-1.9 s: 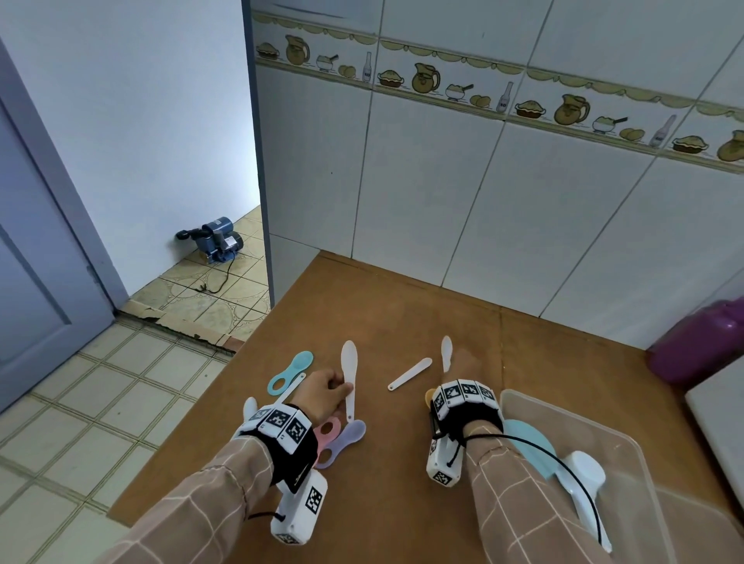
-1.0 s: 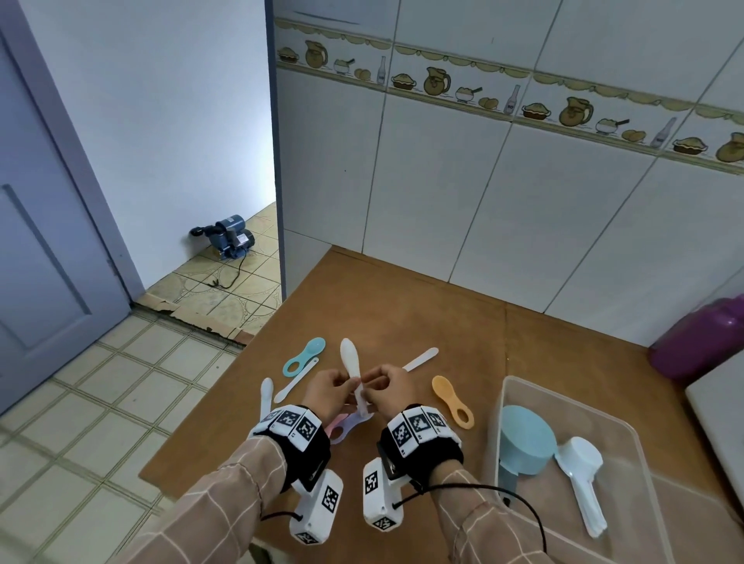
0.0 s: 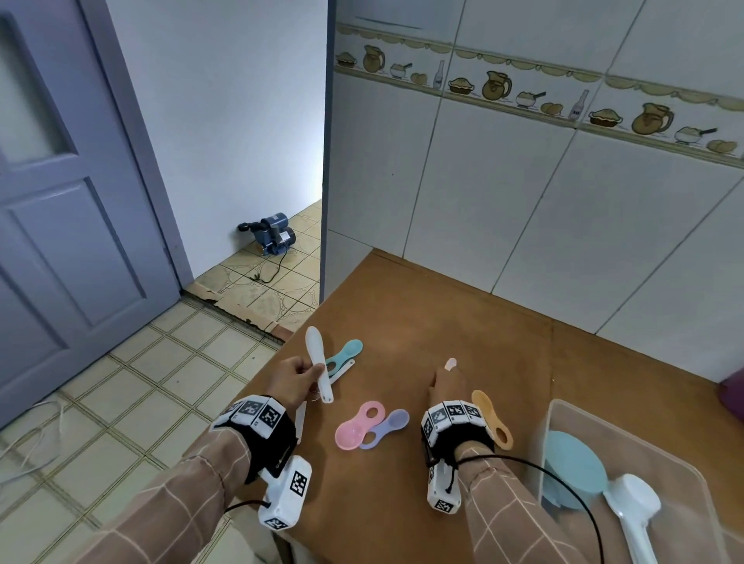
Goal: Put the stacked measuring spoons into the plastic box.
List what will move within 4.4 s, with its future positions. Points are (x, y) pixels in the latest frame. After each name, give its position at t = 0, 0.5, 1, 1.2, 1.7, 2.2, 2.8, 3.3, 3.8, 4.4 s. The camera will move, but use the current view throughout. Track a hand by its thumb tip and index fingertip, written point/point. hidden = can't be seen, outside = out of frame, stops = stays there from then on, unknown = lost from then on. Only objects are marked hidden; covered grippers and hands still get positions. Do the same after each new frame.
stack of white measuring spoons: (319, 363) (330, 372) (291, 370) (280, 374) (274, 377) (261, 375) (272, 380) (310, 376) (314, 377) (318, 377)
slim white measuring spoon: (450, 366) (423, 380) (346, 361) (354, 372) (359, 378) (357, 384) (357, 384) (357, 384) (359, 374) (373, 369)
white measuring spoon: (300, 419) (300, 419) (300, 419) (300, 419) (300, 419) (296, 409) (302, 389) (319, 390) hidden hidden
left hand: (321, 364)/(318, 377) (331, 376)/(325, 385) (295, 372)/(289, 386) (284, 377)/(277, 390) (276, 379)/(273, 388) (263, 377)/(262, 384) (273, 381)/(271, 390) (310, 382)/(314, 390) (312, 379)/(316, 387) (318, 380)/(319, 385)
right hand: (434, 387)/(435, 384) (427, 394)/(429, 386) (361, 372)/(358, 365) (369, 379)/(366, 372) (372, 383)/(376, 381) (305, 398)/(314, 388) (310, 392)/(321, 402) (329, 382)/(324, 389) (364, 376)/(367, 378) (388, 379)/(390, 383)

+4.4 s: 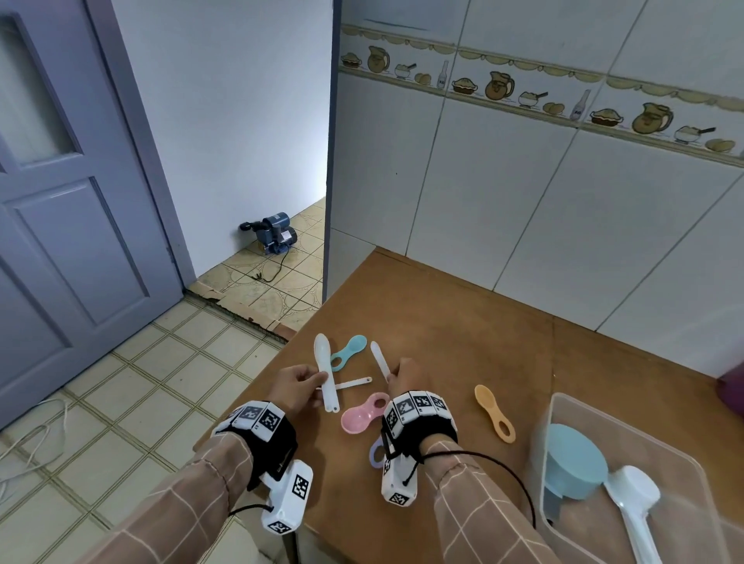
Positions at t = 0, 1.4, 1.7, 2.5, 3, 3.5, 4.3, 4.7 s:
stack of white measuring spoons: (325, 371) (366, 371) (338, 361) (320, 362) (388, 361) (418, 380) (448, 379) (452, 386)
slim white measuring spoon: (381, 362) (369, 377) hidden hidden hidden hidden hidden hidden
smallest white measuring spoon: (349, 384) hidden (352, 385) (345, 340) (409, 362) hidden hidden hidden
left hand: (325, 374)/(326, 380) (367, 371)/(371, 388) (338, 360)/(342, 375) (322, 361)/(327, 367) (387, 366)/(396, 374) (417, 381)/(423, 390) (450, 379)/(455, 394) (451, 384)/(460, 401)
right hand: (394, 374)/(395, 378) (366, 383)/(377, 386) (370, 373)/(366, 375) (362, 358)/(360, 357) (395, 379)/(399, 379) (419, 396)/(423, 392) (453, 393)/(445, 390) (456, 402)/(459, 405)

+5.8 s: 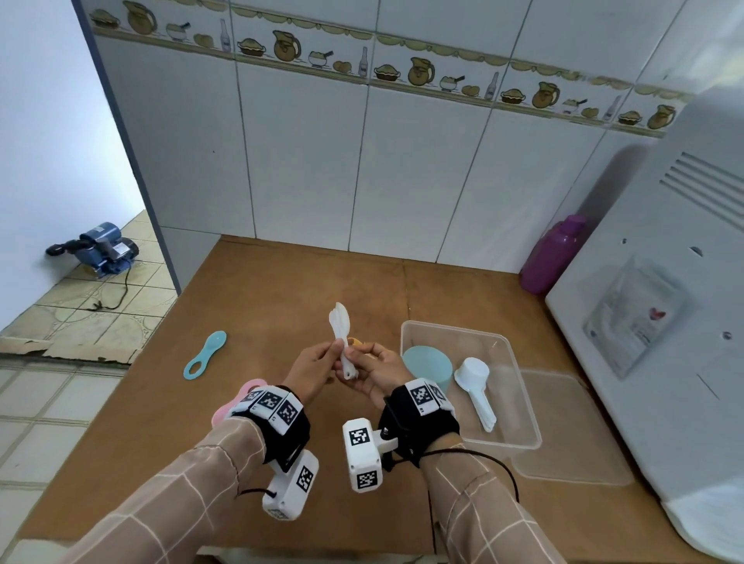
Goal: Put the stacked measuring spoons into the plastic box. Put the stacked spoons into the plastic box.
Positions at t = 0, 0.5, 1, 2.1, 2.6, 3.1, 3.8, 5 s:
stack of white measuring spoons: (343, 338) (370, 340) (443, 344) hidden (460, 394) (466, 411) stops
pink plastic spoon: (237, 400) (237, 400) (237, 400) (237, 400) (237, 400) (237, 400) (237, 400) (250, 351)
left hand: (341, 339)/(354, 348) (368, 342)/(371, 348) (386, 356)/(383, 364) (379, 366)/(375, 374) (378, 364)/(374, 372) (353, 362)/(351, 370) (197, 361)/(194, 364) (255, 353)/(254, 368)
right hand: (345, 353)/(351, 352) (378, 353)/(379, 354) (452, 359)/(455, 360) unknown

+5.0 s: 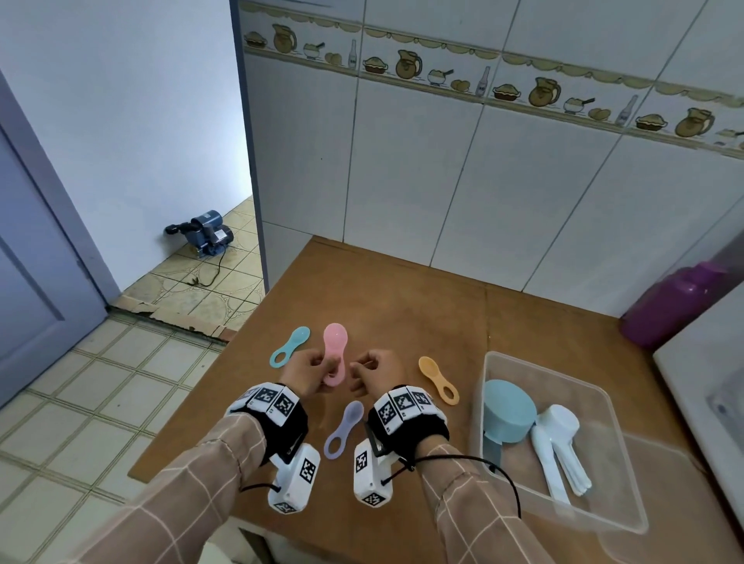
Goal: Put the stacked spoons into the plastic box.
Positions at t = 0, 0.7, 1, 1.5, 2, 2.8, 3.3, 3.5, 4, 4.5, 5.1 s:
pink plastic spoon: (335, 354) (329, 352) (328, 351) (334, 337) hidden hidden hidden (281, 376) hidden hidden hidden
orange plastic spoon: (438, 380) (431, 372) (418, 363) (347, 353) (303, 344) (221, 352) (249, 350) (270, 344) (309, 357) (305, 370) (330, 370)
teal plastic spoon: (289, 347) (289, 347) (289, 347) (289, 347) (290, 346) (290, 345) (289, 336) (286, 340) (317, 360) (308, 369) (335, 380)
lavender plastic spoon: (343, 429) (343, 429) (343, 429) (343, 429) (343, 429) (343, 429) (343, 429) (343, 429) (343, 429) (343, 429) (344, 388)
left hand: (336, 355)/(333, 370) (326, 353)/(331, 369) (331, 358)/(332, 363) (338, 351)/(350, 362) (305, 349)/(308, 357) (224, 358)/(226, 365) (253, 356)/(254, 365) (281, 357)/(283, 362) (320, 363)/(320, 374) (309, 369)/(309, 382) (338, 383)/(341, 392)
right hand: (353, 366)/(353, 370) (441, 377)/(433, 384) (421, 350)/(424, 374) (350, 361)/(351, 359) (328, 350)/(338, 354) (287, 347)/(296, 360) (290, 349)/(295, 347) (286, 356)/(295, 351) (329, 373)/(339, 374) (341, 425)/(367, 416) (353, 392)/(353, 387)

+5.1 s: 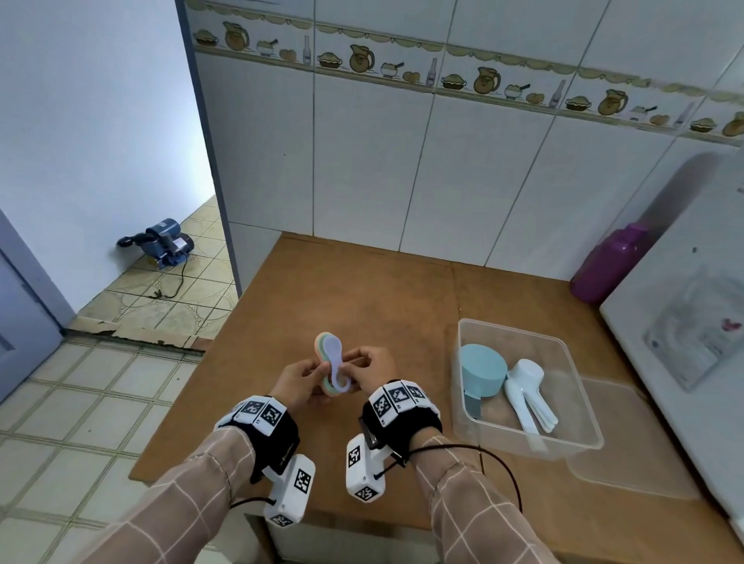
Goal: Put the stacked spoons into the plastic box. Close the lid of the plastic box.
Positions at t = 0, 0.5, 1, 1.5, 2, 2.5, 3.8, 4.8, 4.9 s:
pink plastic spoon: hidden hidden hidden (374, 354) (398, 330) (514, 377) (507, 409) (526, 423) (526, 423)
orange plastic spoon: (320, 351) (342, 353) (365, 355) (368, 366) (390, 339) hidden hidden hidden hidden
teal plastic spoon: (324, 362) (351, 366) (358, 366) (364, 367) (388, 340) hidden hidden hidden hidden
lavender plastic spoon: (336, 362) (352, 358) (359, 354) (363, 367) (390, 339) hidden hidden hidden hidden
left hand: (327, 364)/(331, 372) (351, 355)/(357, 365) (355, 350)/(365, 357) (356, 364)/(359, 362) (356, 341)/(362, 353) (375, 369)/(370, 371) (382, 369)/(377, 371) (465, 360)/(459, 360) (465, 361)/(458, 361)
right hand: (343, 369)/(342, 365) (357, 357)/(365, 363) (366, 354)/(351, 358) (362, 372)/(363, 368) (386, 347)/(397, 343) (501, 396)/(520, 388) (495, 404)/(512, 405) (660, 441)/(663, 440) (656, 444)/(665, 440)

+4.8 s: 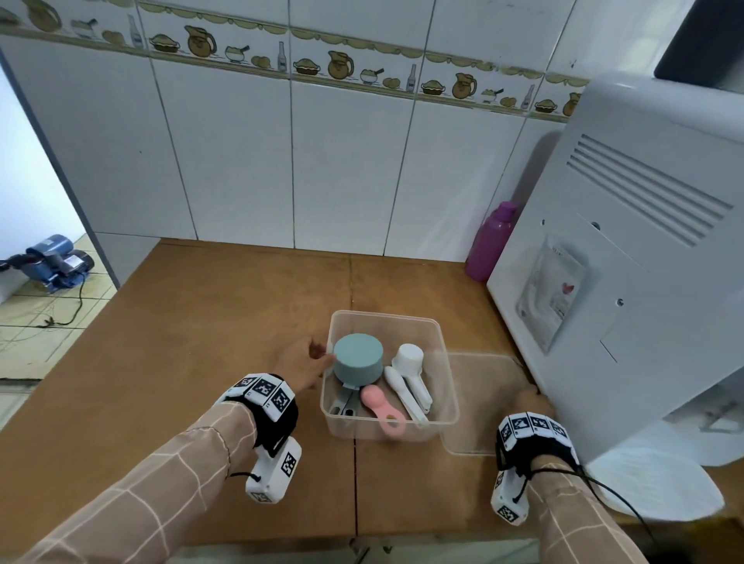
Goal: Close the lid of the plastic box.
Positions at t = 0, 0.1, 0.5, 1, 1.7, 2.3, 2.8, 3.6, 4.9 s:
clear plastic lid: (488, 401) (488, 401) (487, 401) (480, 402) (424, 322) (389, 350) (377, 359) (374, 366) (370, 366)
left hand: (334, 354)/(326, 354) (334, 354)/(325, 355) (332, 355)/(324, 355) (321, 354)/(318, 352) (309, 323)/(302, 345) (337, 342)/(320, 334) (336, 340)/(322, 331) (325, 353)/(314, 341) (341, 335)/(322, 308)
right hand: (523, 404)/(529, 402) (521, 408)/(531, 402) (509, 427)/(522, 406) (509, 436)/(521, 412) (419, 304)/(418, 297) (348, 353)/(339, 347) (437, 349)/(437, 331) (437, 355)/(436, 337) (401, 346)/(420, 318)

